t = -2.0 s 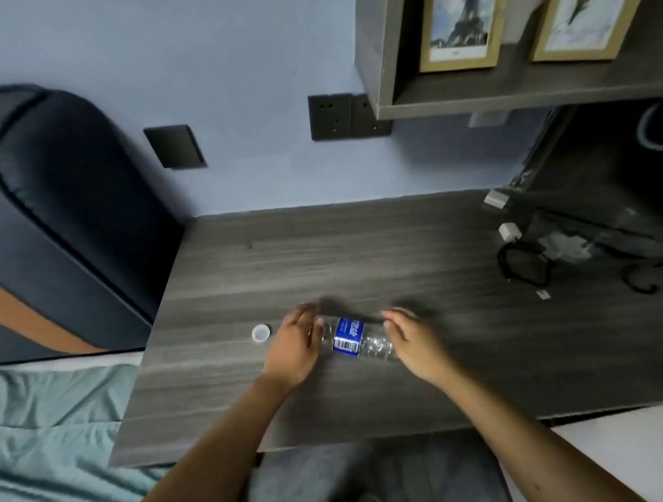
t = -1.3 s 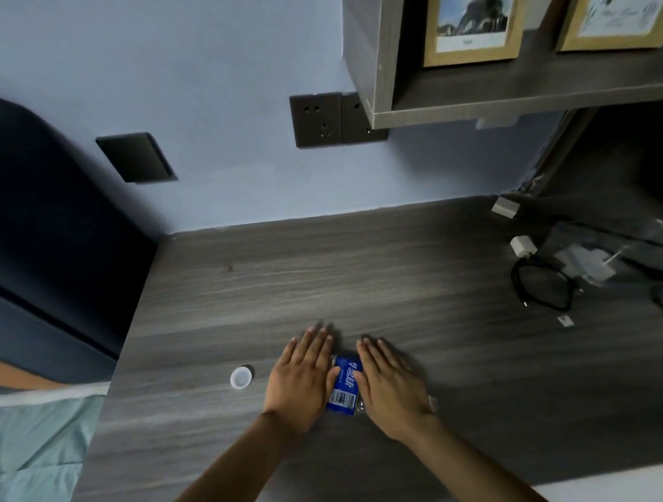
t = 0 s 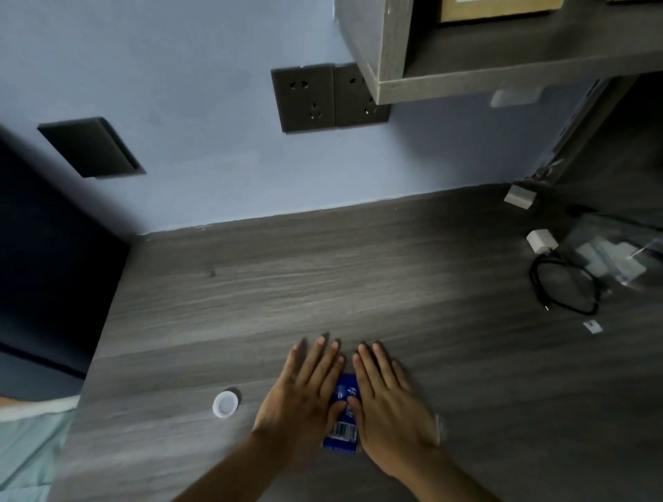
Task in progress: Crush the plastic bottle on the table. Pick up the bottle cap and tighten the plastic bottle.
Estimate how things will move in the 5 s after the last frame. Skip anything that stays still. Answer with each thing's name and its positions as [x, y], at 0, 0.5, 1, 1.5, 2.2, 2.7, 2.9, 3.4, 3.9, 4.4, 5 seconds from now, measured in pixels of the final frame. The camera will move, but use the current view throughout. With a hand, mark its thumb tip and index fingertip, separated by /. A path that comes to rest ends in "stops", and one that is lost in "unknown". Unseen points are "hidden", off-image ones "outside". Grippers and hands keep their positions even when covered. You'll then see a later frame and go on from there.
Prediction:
clear plastic bottle with blue label: [344, 413] [346, 418] [345, 424] [330, 418] [339, 433] [338, 437] [340, 441] [356, 456] [379, 468] [395, 476] [393, 493]
white bottle cap: [226, 404] [226, 404] [226, 404] [226, 404] [226, 404] [226, 404] [226, 404] [233, 409] [275, 397] [277, 435] [270, 444]
left hand: [351, 403]/[347, 353] [346, 406]/[340, 359] [346, 403]/[345, 371] [323, 407]/[321, 395] [329, 429]/[329, 422] [331, 432]/[327, 423] [332, 450]/[329, 437] [241, 425]/[236, 402] [288, 421]/[286, 382] [281, 420]/[290, 421] [276, 427]/[280, 437]
right hand: [353, 379]/[361, 374] [354, 384]/[365, 386] [345, 402]/[355, 355] [365, 408]/[388, 362] [352, 393]/[353, 382] [346, 392]/[349, 389] [344, 390]/[346, 386] [340, 399]/[340, 396] [336, 421]/[337, 412] [344, 425]/[353, 417] [339, 442]/[347, 435]

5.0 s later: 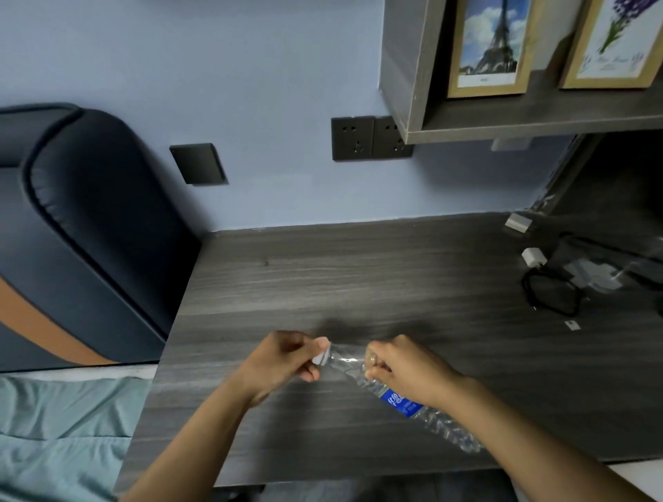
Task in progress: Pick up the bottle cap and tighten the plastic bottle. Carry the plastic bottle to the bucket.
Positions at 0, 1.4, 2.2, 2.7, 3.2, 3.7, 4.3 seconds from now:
clear plastic bottle with blue label: [402, 402] [358, 375] [403, 414] [403, 422] [413, 447] outside outside
white bottle cap: [321, 354] [315, 369] [321, 364] [326, 354] [329, 385] [365, 472] outside
left hand: [327, 341]/[326, 355] [320, 347]/[321, 376] [326, 364]/[332, 364] [325, 358]/[332, 349] [329, 381]/[340, 385] [309, 497]/outside outside
right hand: [365, 365]/[371, 364] [367, 371]/[373, 366] [363, 382]/[365, 378] [362, 406]/[358, 379] [416, 461]/[420, 466] outside outside

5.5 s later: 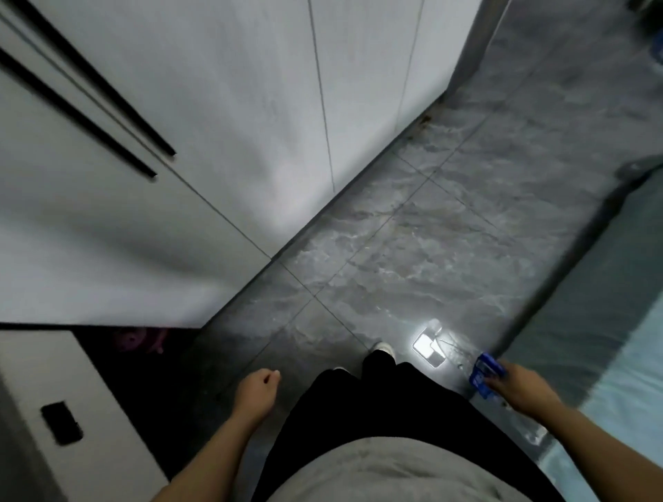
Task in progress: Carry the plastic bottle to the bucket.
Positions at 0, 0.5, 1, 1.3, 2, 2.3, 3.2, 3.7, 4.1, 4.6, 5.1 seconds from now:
clear plastic bottle with blue label: [485, 376] [512, 342] [540, 371] [600, 329] outside outside outside outside outside outside outside
white bottle cap: [434, 327] [477, 285] [529, 314] [590, 273] outside outside outside outside outside outside outside
left hand: [276, 374]/[277, 393] [306, 297]/[303, 311] [389, 196]/[379, 210] [438, 179]/[432, 193] [523, 82]/[523, 86] [585, 45]/[584, 50] outside outside outside outside outside
right hand: [484, 381]/[490, 382] [510, 344]/[514, 351] [532, 374]/[534, 384] [596, 327]/[595, 343] outside outside outside outside outside outside outside

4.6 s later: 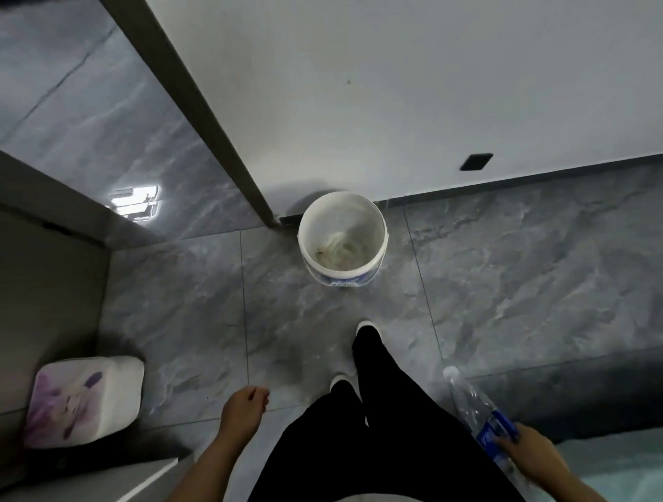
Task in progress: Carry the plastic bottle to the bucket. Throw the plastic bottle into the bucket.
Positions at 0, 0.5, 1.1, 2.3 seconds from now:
clear plastic bottle with blue label: [495, 434] [428, 277] [352, 232] [340, 263]
white bottle cap: [451, 374] [391, 239] [333, 206] hidden
left hand: [264, 393]/[269, 408] [263, 326]/[272, 331] [297, 238]/[301, 244] [302, 226]/[303, 220]
right hand: [494, 441]/[498, 448] [428, 280]/[433, 285] [356, 226]/[356, 228] [345, 260]/[347, 261]

